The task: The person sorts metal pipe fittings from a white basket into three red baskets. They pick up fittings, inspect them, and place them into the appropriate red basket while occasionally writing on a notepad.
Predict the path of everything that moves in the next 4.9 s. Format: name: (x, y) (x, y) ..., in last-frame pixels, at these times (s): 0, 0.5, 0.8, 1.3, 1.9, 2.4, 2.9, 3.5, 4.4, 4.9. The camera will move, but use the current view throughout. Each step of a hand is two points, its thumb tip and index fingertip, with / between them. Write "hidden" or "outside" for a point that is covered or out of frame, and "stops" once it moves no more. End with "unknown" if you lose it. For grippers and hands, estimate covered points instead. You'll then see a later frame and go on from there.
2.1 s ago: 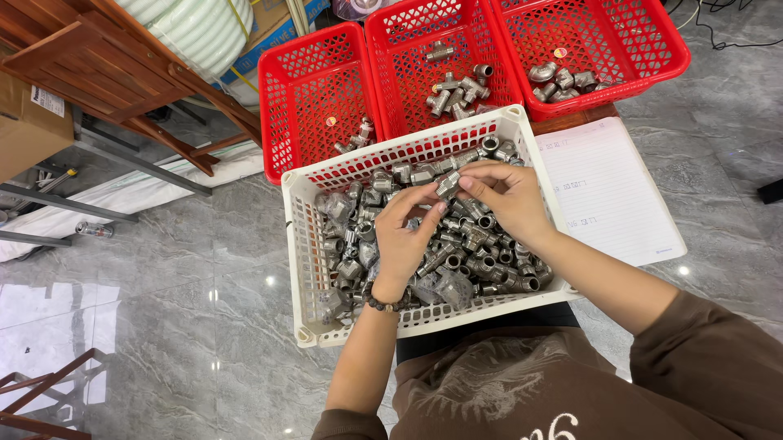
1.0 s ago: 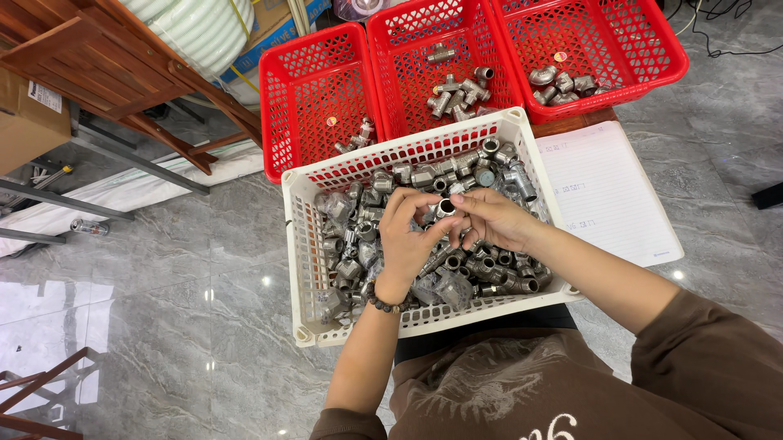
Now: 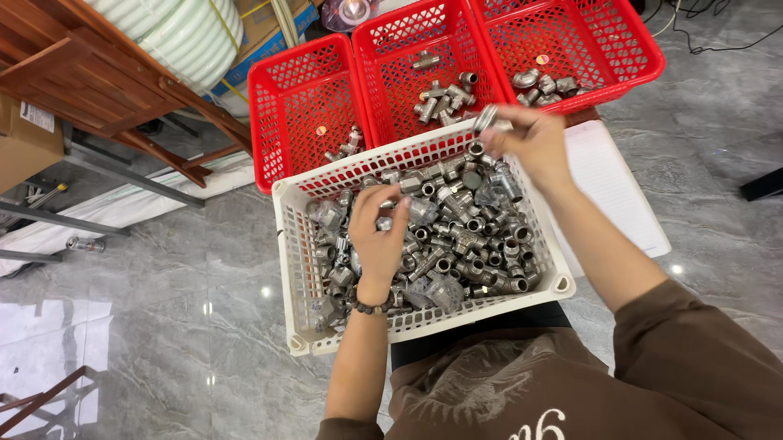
short steel pipe fitting: (486, 120) (539, 85) (543, 86) hidden hidden hidden hidden hidden hidden hidden
blue and white pen: hidden hidden hidden hidden hidden (569, 218) (637, 216) (643, 222) (589, 216) hidden
left hand: (405, 198)/(399, 186) (403, 195)/(405, 187) (405, 197)/(406, 187) (423, 202)/(425, 193) (430, 201)/(434, 194) (427, 201)/(432, 196) (430, 201)/(436, 196) (433, 202)/(437, 198) (433, 205)/(437, 200) (450, 236)/(464, 224)
right hand: (479, 139)/(488, 115) (521, 102)/(536, 94) (526, 97)/(536, 77) (536, 175)/(534, 164) (529, 230)/(530, 216) (565, 213)/(570, 189) (637, 191)/(613, 188) (580, 209)/(588, 218) (559, 192)/(566, 180) (527, 203)/(522, 192)

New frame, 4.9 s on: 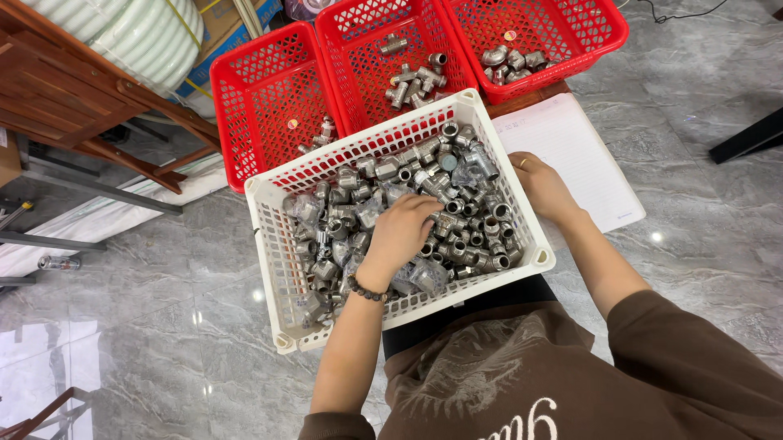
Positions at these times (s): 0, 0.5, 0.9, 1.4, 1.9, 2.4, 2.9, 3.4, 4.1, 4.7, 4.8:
steel tee pipe fitting: (448, 222) (445, 222) (422, 184) (410, 181) (412, 193) (418, 190) (415, 186) (421, 186) (425, 190) (421, 174) (422, 176)
left hand: (428, 221)/(441, 208) (429, 225)/(441, 212) (411, 198)/(410, 180) (396, 193)/(390, 173) (406, 193)/(408, 171) (403, 192)/(406, 171) (394, 192)/(389, 181) (408, 202)/(396, 178) (421, 205)/(409, 186) (400, 194)/(398, 175) (401, 195)/(399, 176)
right hand: (503, 183)/(498, 172) (524, 127)/(517, 120) (447, 173)/(432, 163) (429, 196)/(426, 166) (418, 204)/(418, 180) (425, 199)/(424, 174) (433, 186)/(431, 165) (438, 187)/(428, 169) (434, 192)/(418, 179) (441, 177)/(438, 166) (442, 177)/(440, 168)

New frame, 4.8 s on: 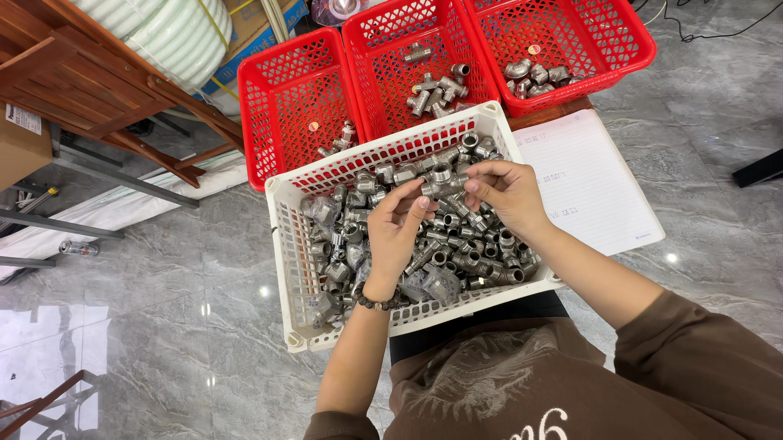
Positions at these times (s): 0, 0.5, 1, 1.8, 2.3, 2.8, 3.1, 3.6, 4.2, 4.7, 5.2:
steel tee pipe fitting: (444, 183) (445, 188) (443, 198) (433, 204) (441, 207) (437, 191) (446, 105) (446, 90) hidden hidden hidden
left hand: (423, 201)/(421, 182) (421, 195)/(428, 188) (424, 196)/(437, 187) (408, 190)/(415, 221) (416, 191)/(422, 233) (406, 186)/(422, 223) (438, 203)/(427, 233) (426, 204)/(415, 229) (422, 204)/(418, 223) (419, 199)/(417, 221) (417, 198)/(417, 217)
right hand: (463, 185)/(462, 176) (460, 186)/(460, 179) (444, 211)/(446, 186) (447, 196)/(459, 203) (453, 181)/(465, 214) (448, 174)/(457, 206) (435, 94)/(445, 115) (434, 89)/(456, 90) (515, 116)/(519, 115) (510, 196)/(510, 180) (520, 201)/(518, 191)

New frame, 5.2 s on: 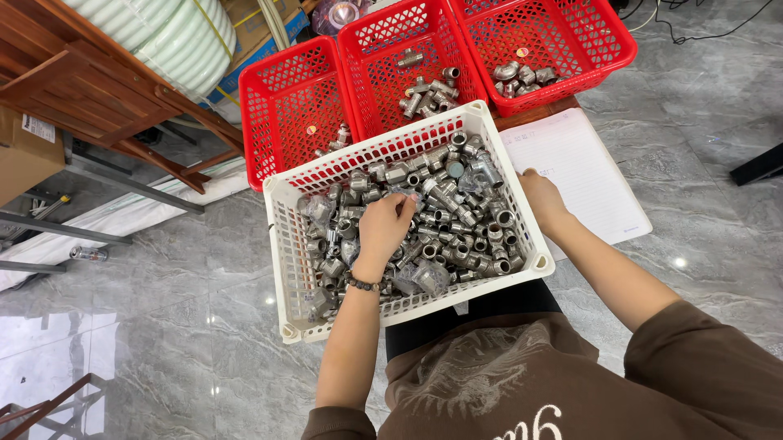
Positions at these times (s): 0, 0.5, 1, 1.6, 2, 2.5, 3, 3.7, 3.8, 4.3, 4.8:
straight steel pipe coupling: hidden hidden hidden hidden hidden hidden hidden hidden hidden (445, 218) (410, 179)
blue and white pen: hidden (582, 169) (627, 206) (623, 213) (624, 203) (603, 175) (596, 180) hidden hidden hidden hidden
left hand: (410, 196)/(411, 216) (413, 200)/(414, 217) (413, 199)/(415, 219) (415, 200)/(415, 220) (415, 199)/(416, 219) (414, 200)/(414, 221) (414, 200)/(414, 221) (413, 204)/(413, 219) (424, 208)/(424, 222) (448, 221)/(439, 218) (403, 192)/(395, 180)
right hand: (513, 200)/(512, 190) (573, 167)/(577, 146) (618, 181)/(599, 175) (561, 197)/(571, 206) (564, 188)/(572, 194) (555, 169)/(559, 174) (563, 170)/(565, 176) (523, 178)/(516, 174) (524, 180)/(513, 176) (544, 132)/(530, 120) (429, 167)/(421, 145)

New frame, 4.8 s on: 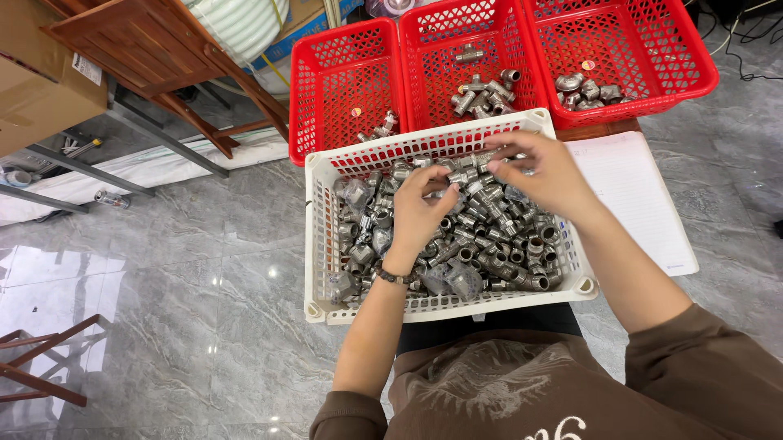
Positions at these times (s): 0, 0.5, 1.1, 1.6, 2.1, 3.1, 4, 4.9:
straight steel pipe coupling: (462, 177) (456, 173) (464, 175) (463, 184) (460, 188) (460, 180) (461, 180) (587, 93)
left hand: (453, 189)/(446, 175) (445, 187)/(437, 167) (454, 190)/(448, 172) (453, 194)/(450, 174) (451, 194)/(449, 173) (453, 194)/(443, 173) (449, 191)/(446, 174) (437, 181)/(440, 173)
right hand: (488, 168)/(483, 144) (469, 183)/(466, 161) (471, 181)/(466, 159) (467, 198)/(467, 170) (461, 200)/(461, 181) (472, 180)/(468, 162) (465, 191)/(468, 167) (571, 103)/(577, 90)

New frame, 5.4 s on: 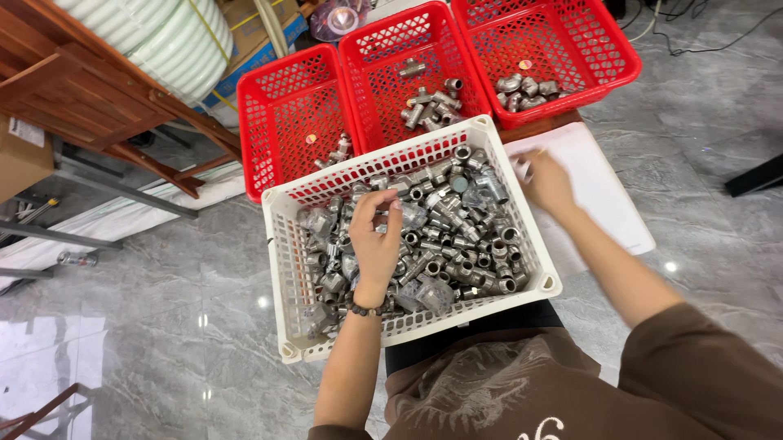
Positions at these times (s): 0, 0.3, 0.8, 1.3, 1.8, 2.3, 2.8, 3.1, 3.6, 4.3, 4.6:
blue and white pen: hidden hidden (540, 199) (629, 213) (634, 225) (619, 227) (631, 221) (583, 217) hidden hidden hidden
left hand: (392, 201)/(395, 190) (395, 202)/(398, 193) (392, 202)/(396, 194) (393, 202)/(396, 194) (394, 202)/(399, 195) (395, 201)/(399, 194) (393, 201)/(398, 194) (392, 202)/(397, 194) (376, 200)/(379, 191) (359, 211)/(352, 195) (355, 210)/(349, 192)
right hand: (508, 175)/(510, 162) (505, 211)/(509, 194) (543, 201)/(523, 188) (612, 183)/(598, 197) (569, 208)/(578, 221) (564, 214)/(572, 222) (578, 209)/(583, 217) (546, 199)/(555, 192) (537, 204)/(522, 199) (404, 202)/(399, 187) (401, 201)/(399, 185)

